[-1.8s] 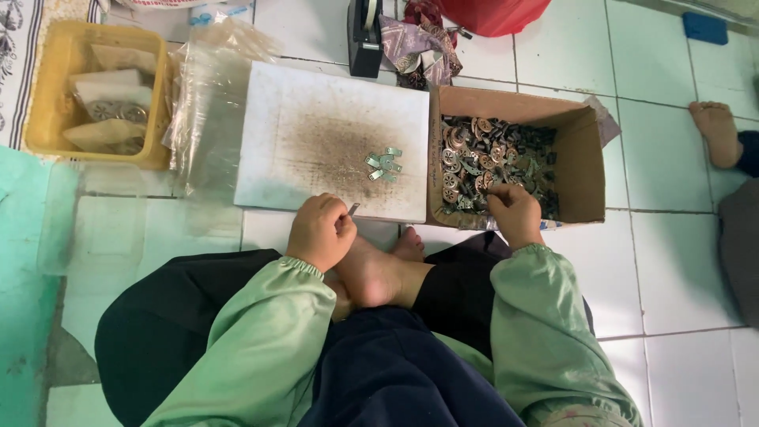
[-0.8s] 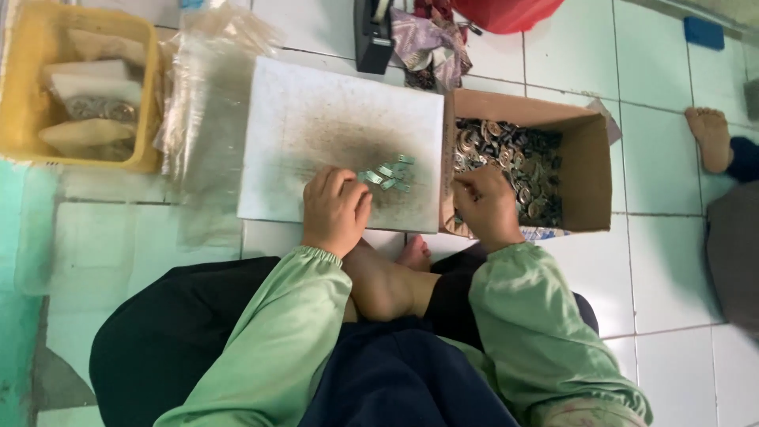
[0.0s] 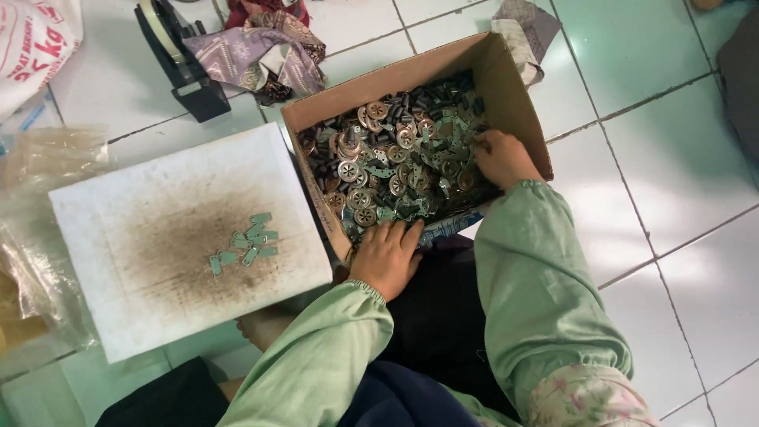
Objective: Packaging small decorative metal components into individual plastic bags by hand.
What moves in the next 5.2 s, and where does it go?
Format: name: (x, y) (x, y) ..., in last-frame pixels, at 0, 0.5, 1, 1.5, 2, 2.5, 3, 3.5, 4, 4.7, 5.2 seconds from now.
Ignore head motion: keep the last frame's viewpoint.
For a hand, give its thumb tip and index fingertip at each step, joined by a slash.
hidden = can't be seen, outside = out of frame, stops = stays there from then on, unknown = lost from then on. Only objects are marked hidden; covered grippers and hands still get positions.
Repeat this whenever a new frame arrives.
small rectangular metal plate: hidden hidden hidden hidden (412, 185) (400, 208) hidden hidden hidden hidden hidden
left hand: (422, 256)/(423, 220) (411, 256)/(417, 217) (415, 260)/(415, 221) (414, 260)/(418, 222) (406, 224)/(400, 203) (394, 213)/(394, 207) (401, 220)/(395, 217) (400, 223)/(397, 218) (399, 223)/(397, 219) (401, 225)/(399, 221) (384, 237)/(379, 233)
right hand: (481, 150)/(482, 139) (423, 162)/(408, 148) (461, 125)/(464, 104) (444, 147)/(445, 138) (424, 184)/(423, 181) (412, 211)/(404, 208) (429, 127)/(428, 118) (432, 140)/(430, 132) (434, 149)/(431, 140) (435, 152)/(434, 148) (396, 198)/(393, 190)

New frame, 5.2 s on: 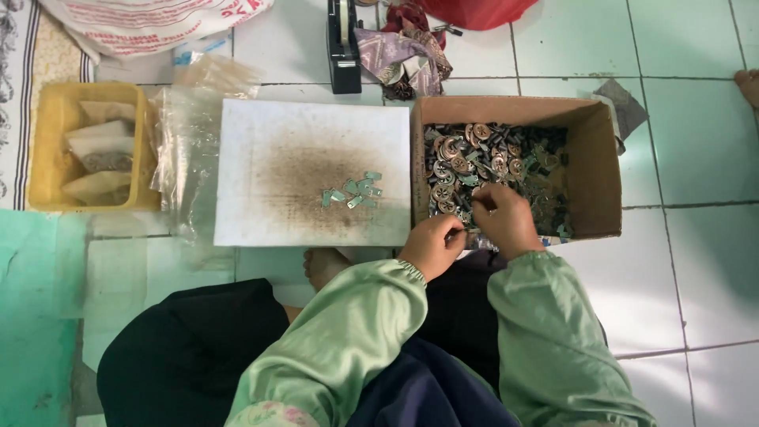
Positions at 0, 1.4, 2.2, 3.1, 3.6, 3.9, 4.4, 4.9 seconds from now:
left hand: (462, 234)/(459, 229) (461, 244)/(464, 232) (477, 222)/(478, 214) (478, 204)/(474, 206) (477, 212)/(475, 210) (475, 219)/(471, 216) (472, 225)/(469, 221) (476, 247)/(473, 247)
right hand: (478, 207)/(477, 200) (532, 189)/(529, 179) (539, 184)/(540, 179) (520, 177)/(518, 172) (515, 176)/(514, 174) (520, 162)/(520, 160) (512, 166)/(511, 161) (513, 178)/(516, 173)

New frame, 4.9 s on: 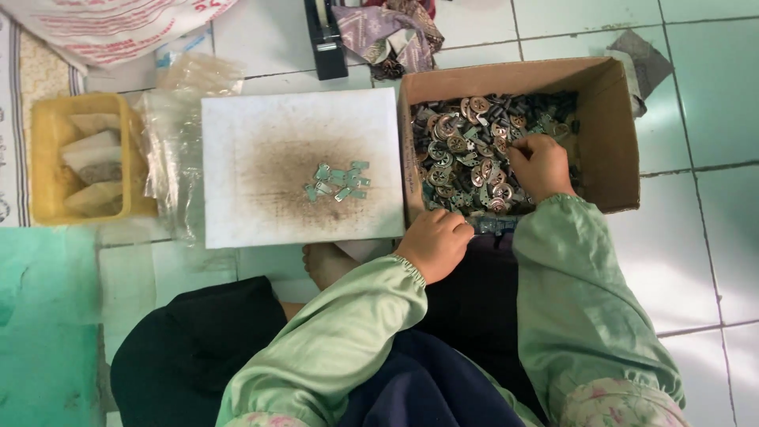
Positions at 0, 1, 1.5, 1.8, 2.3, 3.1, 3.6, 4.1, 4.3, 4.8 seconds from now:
left hand: (466, 233)/(463, 233) (331, 228)/(323, 208) (348, 249)/(347, 230) (431, 269)/(437, 246) (455, 255)/(465, 239) (449, 250)/(465, 237) stops
right hand: (508, 156)/(511, 150) (337, 208)/(331, 200) (420, 213)/(419, 205) (512, 240)/(515, 237) (548, 181)/(554, 170) (488, 157)/(475, 143) (540, 172)/(543, 163) (515, 175)/(518, 160) (515, 173)/(518, 162) (508, 175)/(510, 167)

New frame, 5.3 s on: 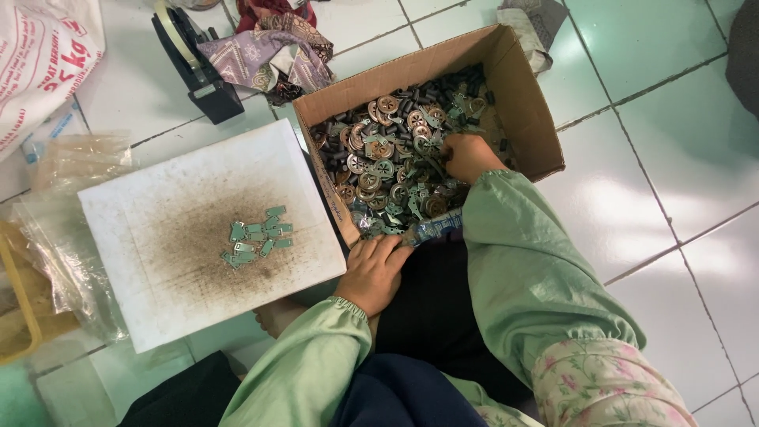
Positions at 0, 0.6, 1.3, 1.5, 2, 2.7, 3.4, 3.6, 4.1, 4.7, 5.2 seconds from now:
small greenish metal piece: hidden (432, 156) (402, 172) (393, 194) (380, 219) (279, 235) hidden hidden hidden hidden hidden
left hand: (401, 262)/(411, 247) (415, 240)/(417, 227) (404, 199)/(393, 184) (395, 204)/(390, 191) (383, 241)/(379, 227) (285, 262)/(285, 255) (286, 264)/(284, 256) (349, 273)/(349, 267) (441, 185)/(442, 180) (433, 186)/(427, 169) (437, 185)/(431, 174)
right hand: (451, 161)/(446, 155) (437, 169)/(437, 154) (417, 180)/(416, 163) (432, 171)/(427, 158) (388, 221)/(390, 213) (290, 239)/(289, 234) (298, 240)/(286, 231) (362, 214)/(352, 205) (499, 137)/(493, 127) (490, 140)/(488, 141) (488, 139)/(480, 140)

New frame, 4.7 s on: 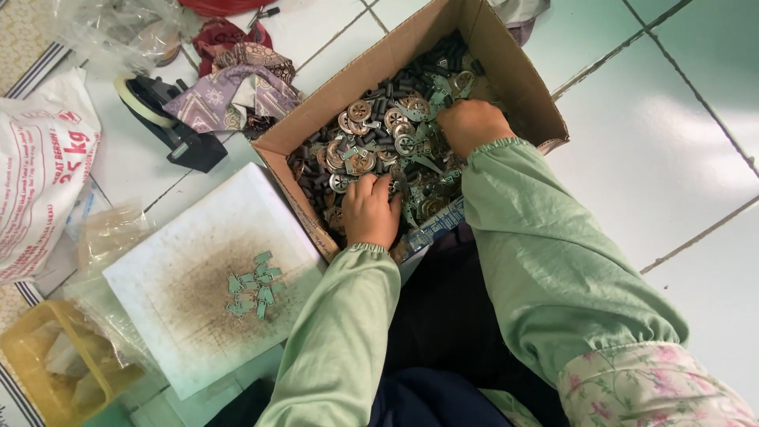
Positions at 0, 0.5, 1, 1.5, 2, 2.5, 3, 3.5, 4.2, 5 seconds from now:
small rectangular metal plate: hidden hidden hidden hidden (284, 227) (239, 265) hidden hidden hidden hidden
left hand: (397, 197)/(387, 181) (402, 194)/(392, 185) (396, 192)/(389, 190) (379, 227)/(376, 229) (243, 300)/(241, 304) (221, 275)/(218, 274) (223, 410)/(216, 399) (182, 405)/(173, 397) outside (134, 393)/(115, 388)
right hand: (454, 127)/(454, 127) (448, 128)/(443, 130) (454, 125)/(443, 117) (448, 124)/(446, 120) (300, 227)/(289, 222) (249, 258)/(243, 255) (247, 266)/(235, 266) (279, 386)/(263, 384) (128, 378)/(119, 381) (128, 360)/(119, 360)

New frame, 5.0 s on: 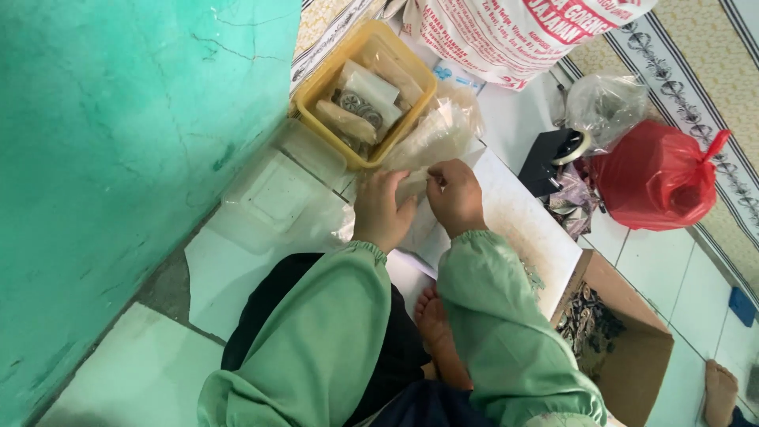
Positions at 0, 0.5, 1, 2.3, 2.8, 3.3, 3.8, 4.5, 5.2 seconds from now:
clear plastic bag: (346, 213) (465, 247) (491, 317) (401, 200) (415, 221) (521, 356) (530, 368) (559, 404) (549, 386)
clear plastic bag: hidden hidden hidden (495, 144) (443, 152) stops
left hand: (414, 197)/(409, 174) (420, 222)/(421, 217) (451, 284)/(453, 282) (357, 169)/(364, 167) (374, 184)/(377, 177) (464, 304)/(463, 308) (462, 319)/(460, 317) (581, 423)/(586, 399) (556, 410)/(564, 369)
right hand: (432, 181)/(433, 173) (509, 277)/(512, 276) (524, 365)/(540, 355) (471, 168)/(483, 170) (428, 290)/(460, 270) (579, 421)/(592, 410) (611, 412)/(602, 418) (551, 397)/(565, 411) (534, 401)/(542, 398)

